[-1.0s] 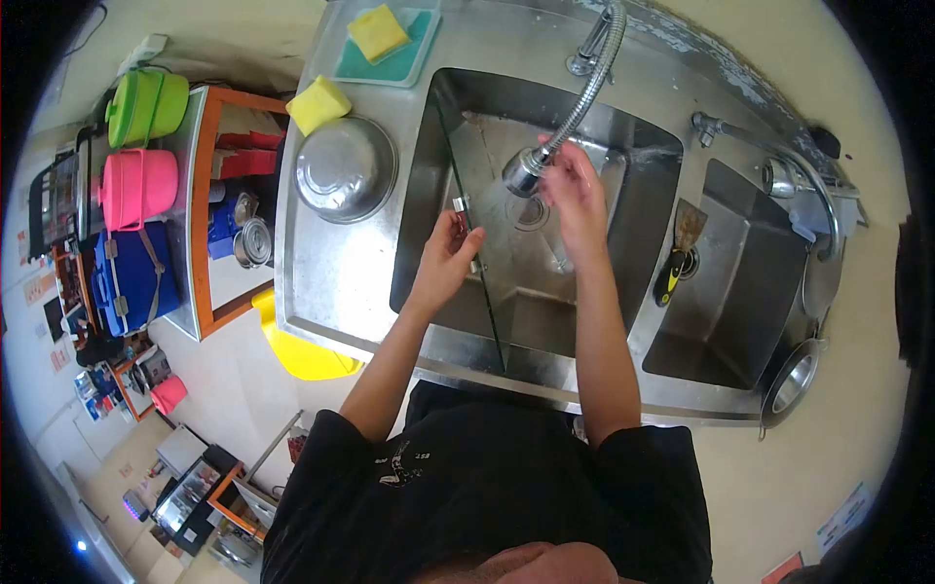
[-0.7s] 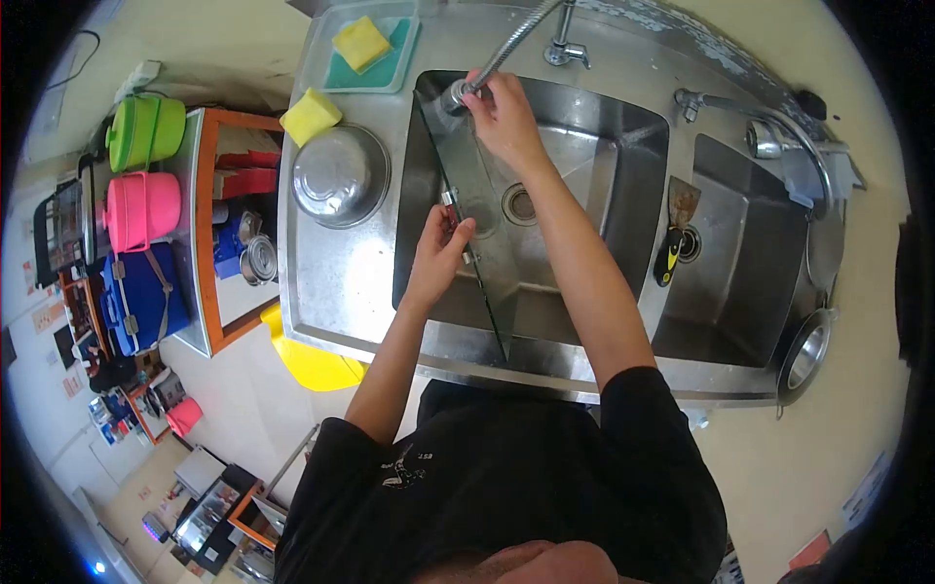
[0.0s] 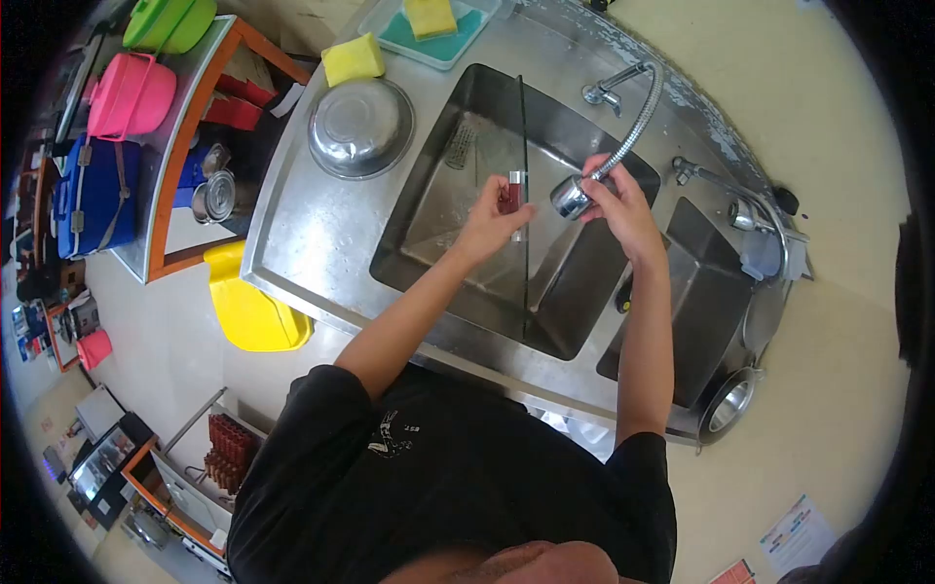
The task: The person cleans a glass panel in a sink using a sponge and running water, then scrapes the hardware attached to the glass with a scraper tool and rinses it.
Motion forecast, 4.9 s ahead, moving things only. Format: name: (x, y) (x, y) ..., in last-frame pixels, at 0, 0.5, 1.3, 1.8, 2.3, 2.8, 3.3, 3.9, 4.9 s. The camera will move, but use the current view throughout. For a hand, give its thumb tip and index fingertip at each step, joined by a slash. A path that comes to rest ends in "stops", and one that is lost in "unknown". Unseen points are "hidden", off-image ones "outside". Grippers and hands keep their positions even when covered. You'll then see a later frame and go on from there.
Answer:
clear glass panel with metal hardware: (522, 207) (539, 205) (523, 233) (533, 245) (510, 238) (523, 249) (547, 213) (542, 207) (535, 235)
flexible chrome faucet sprayer: (571, 196) (610, 212) (546, 136) (562, 144) stops
green and white scrub brush: (459, 145) (459, 145) (459, 145) (459, 145) (459, 145) (459, 145) hidden hidden (503, 43)
left hand: (535, 209)/(515, 193) (588, 186)/(562, 171) (593, 214)/(566, 200) (579, 228)/(560, 211) (556, 246)/(545, 228) (581, 239)/(576, 216) (583, 240)/(573, 221) (581, 235)/(570, 218) (586, 241)/(587, 213)
right hand: (588, 181)/(587, 171) (617, 197)/(619, 191) (558, 127)/(566, 116) (573, 142)/(578, 134) (660, 165)/(657, 157) (461, 169)/(471, 161) (442, 173)/(452, 165) (445, 163)/(441, 170) (509, 58)/(538, 61)

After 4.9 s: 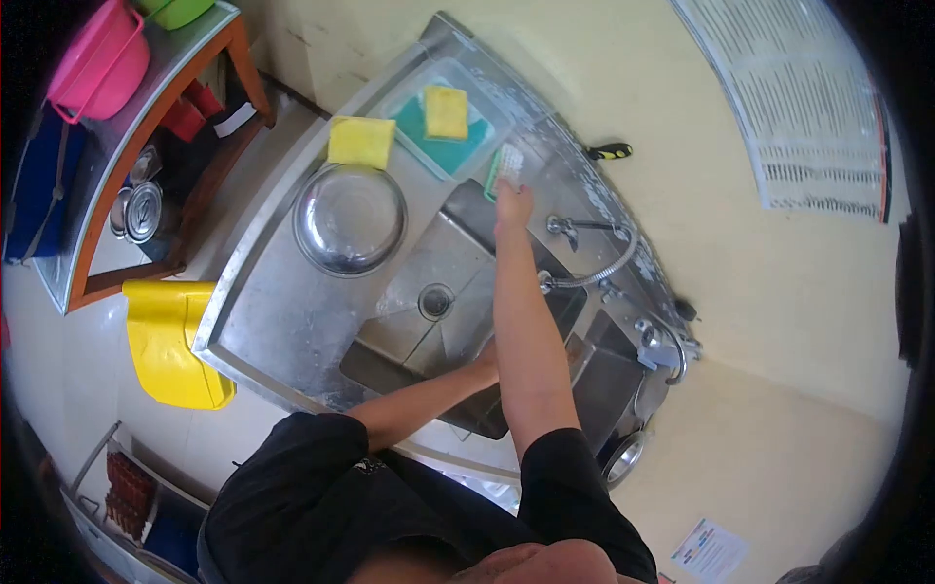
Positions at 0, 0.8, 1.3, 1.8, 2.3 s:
clear glass panel with metal hardware: (489, 345) (553, 375) (580, 393) (606, 414) (602, 422)
green and white scrub brush: (504, 168) (516, 202) stops
left hand: (533, 355)/(535, 331) (595, 380)/(573, 368) (538, 423)/(559, 399) (522, 423)/(508, 365) (510, 367)/(500, 343)
right hand: (500, 180)/(520, 185) (562, 378)/(574, 366) (617, 423)/(631, 407) (648, 460)/(664, 444) (648, 465)/(664, 448)

